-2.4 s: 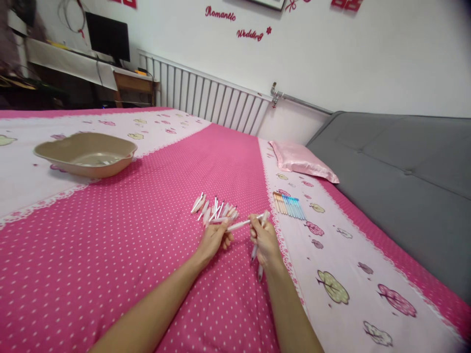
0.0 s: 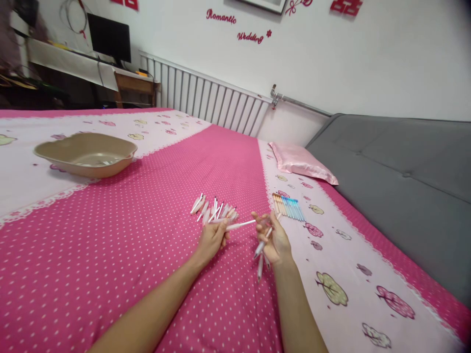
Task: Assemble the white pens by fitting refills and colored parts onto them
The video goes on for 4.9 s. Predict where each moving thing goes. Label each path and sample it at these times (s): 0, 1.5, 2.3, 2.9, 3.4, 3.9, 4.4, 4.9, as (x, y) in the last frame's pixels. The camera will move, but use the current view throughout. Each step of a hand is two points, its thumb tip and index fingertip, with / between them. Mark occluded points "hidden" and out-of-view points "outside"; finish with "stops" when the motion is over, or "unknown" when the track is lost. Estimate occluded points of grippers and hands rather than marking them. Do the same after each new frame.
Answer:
white pen: (257, 252) (257, 252) (245, 219) stops
left hand: (229, 221)/(229, 239) (230, 229)/(228, 222) (240, 234)/(240, 241) (233, 224)/(238, 231) (226, 219)/(229, 236) (230, 221)/(230, 235) (234, 225)/(232, 228) (237, 228)/(231, 224)
right hand: (270, 210)/(264, 218) (254, 215)/(248, 212) (244, 217)/(245, 219) (246, 218)/(246, 212) stops

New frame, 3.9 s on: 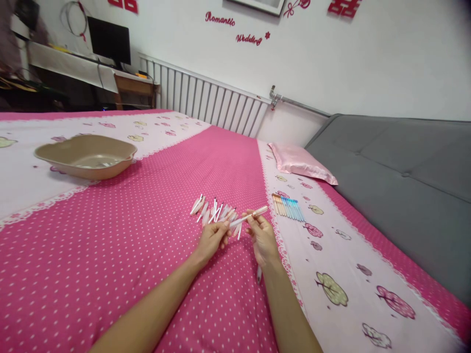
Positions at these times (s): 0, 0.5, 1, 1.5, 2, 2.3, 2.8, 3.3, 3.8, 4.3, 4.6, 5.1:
white pen: (246, 218) (245, 217) (245, 218) (245, 219) (235, 226) (229, 224) (207, 212) hidden hidden hidden hidden hidden
white pen: hidden hidden hidden hidden hidden (263, 248) (266, 249) (268, 250) (270, 251) (256, 222) (247, 221) (247, 223)
thin white refill: hidden hidden hidden hidden (248, 221) (256, 218) (242, 222) (237, 225) (237, 225) hidden hidden hidden
left hand: (229, 222)/(230, 236) (234, 226)/(232, 229) (236, 229)/(231, 225) (227, 221)/(228, 240) (226, 221)/(225, 242) (223, 218)/(223, 237) (207, 211)/(202, 215) (216, 217)/(210, 215) (213, 217)/(211, 217) (226, 224)/(223, 228) (231, 232)/(228, 227) (230, 229)/(229, 233)
right hand: (248, 217)/(248, 211) (247, 217)/(248, 211) (247, 217)/(248, 211) (248, 217)/(249, 211) (264, 212)/(260, 216) (281, 209)/(276, 216) (247, 217)/(240, 224) (247, 220)/(246, 229) (264, 241)/(271, 248) (258, 217)/(258, 221) (249, 216)/(248, 218) (246, 219)/(247, 220)

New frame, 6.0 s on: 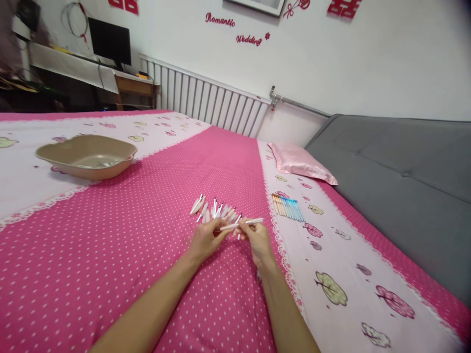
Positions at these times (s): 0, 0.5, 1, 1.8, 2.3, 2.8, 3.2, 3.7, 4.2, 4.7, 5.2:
white pen: (242, 224) (243, 223) (247, 220) (248, 218) (235, 225) (210, 212) (208, 214) hidden hidden hidden hidden
white pen: (258, 275) (258, 275) (258, 275) (258, 275) (258, 275) (258, 275) (258, 275) (260, 260) (252, 223) (242, 222) (243, 221)
thin white refill: hidden hidden hidden hidden (246, 223) (258, 217) (248, 217) hidden hidden hidden hidden
left hand: (230, 231)/(228, 228) (228, 223)/(229, 242) (227, 223)/(226, 231) (225, 221)/(225, 236) (228, 223)/(226, 239) (213, 212)/(211, 215) (211, 214)/(207, 210) (214, 217)/(210, 214) (236, 238)/(233, 227) (231, 231)/(233, 226) (227, 221)/(234, 237)
right hand: (240, 220)/(239, 222) (241, 222)/(243, 217) (243, 220)/(250, 214) (250, 218)/(255, 213) (252, 214)/(245, 220) (264, 214)/(261, 221) (250, 220)/(249, 219) (260, 233)/(265, 239) (255, 214)/(255, 218) (239, 219)/(240, 218) (240, 219)/(242, 213)

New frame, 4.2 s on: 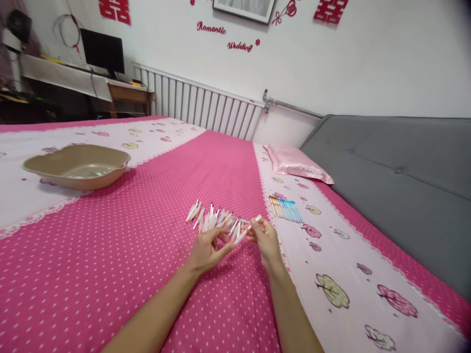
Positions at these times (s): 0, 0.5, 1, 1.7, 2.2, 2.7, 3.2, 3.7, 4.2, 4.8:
white pen: (248, 229) (236, 228) (237, 229) (239, 227) (238, 227) (237, 228) (239, 226) (223, 232) (202, 221) (206, 228)
left hand: (234, 245)/(231, 233) (229, 237)/(230, 232) (224, 227)/(232, 243) (232, 238)/(226, 229) (224, 229)/(226, 236) (222, 227)/(223, 246) (227, 232)/(226, 238) (218, 223)/(219, 242) (208, 218)/(207, 225) (220, 227)/(211, 219)
right hand: (252, 218)/(253, 223) (236, 225)/(238, 224) (237, 225)/(239, 218) (242, 223)/(246, 216) (242, 224)/(246, 217) (242, 224)/(246, 217) (242, 224)/(247, 217) (265, 213)/(260, 222) (271, 215)/(263, 224) unknown

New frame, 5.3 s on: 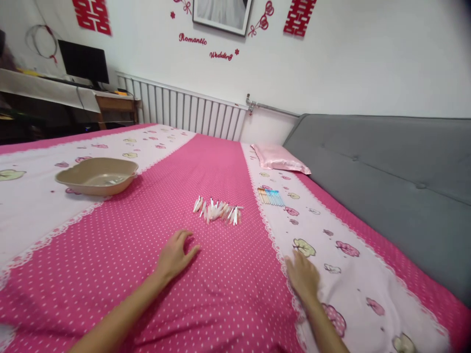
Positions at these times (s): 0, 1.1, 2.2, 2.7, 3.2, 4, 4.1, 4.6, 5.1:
orange pen: (262, 195) (262, 195) (262, 195) (262, 195) (262, 195) (262, 195) (262, 195) (260, 192) (232, 194)
orange pen: (263, 195) (263, 195) (263, 195) (263, 195) (263, 195) (263, 195) (263, 195) (262, 191) (232, 195)
pair of orange pens: (266, 196) (266, 196) (266, 196) (266, 196) (266, 196) (266, 196) (266, 196) (264, 191) (231, 190)
left hand: (198, 246)/(193, 235) (151, 263)/(147, 242) stops
right hand: (288, 257)/(292, 250) (351, 300)/(362, 299) (350, 298)/(363, 297) (349, 297)/(362, 296) (346, 285)/(358, 286) (260, 196)/(265, 195) (261, 196)/(265, 195) (266, 193)/(267, 193) (239, 183)/(237, 186)

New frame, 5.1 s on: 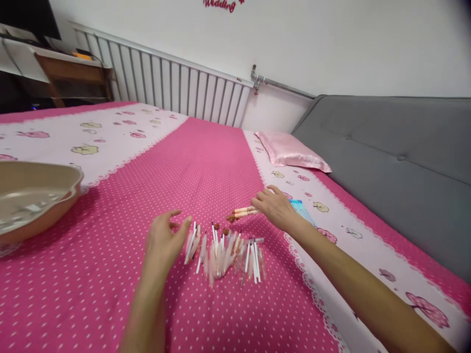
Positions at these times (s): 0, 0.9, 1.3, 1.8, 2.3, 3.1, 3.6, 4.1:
orange pen: (245, 213) (229, 237) (217, 223) (240, 238) (237, 233) (245, 227) (246, 223) (249, 218)
orange pen: (245, 214) (233, 235) (224, 234) (243, 247) (287, 234) hidden hidden hidden
pair of orange pens: (245, 209) (246, 229) (279, 213) (293, 228) (293, 228) hidden hidden hidden
left hand: (192, 217)/(180, 211) (246, 227)/(244, 235) (233, 224)/(234, 231) (263, 238)/(257, 243) (248, 239)/(244, 241) (249, 236)/(242, 238) (242, 223)/(245, 236) (238, 222)/(238, 235)
right hand: (260, 203)/(257, 207) (237, 238)/(232, 237) (267, 225)/(266, 227) (258, 225)/(252, 232) (289, 218)/(287, 225) (256, 219)/(254, 222) (259, 220)/(256, 212) (262, 217)/(262, 210)

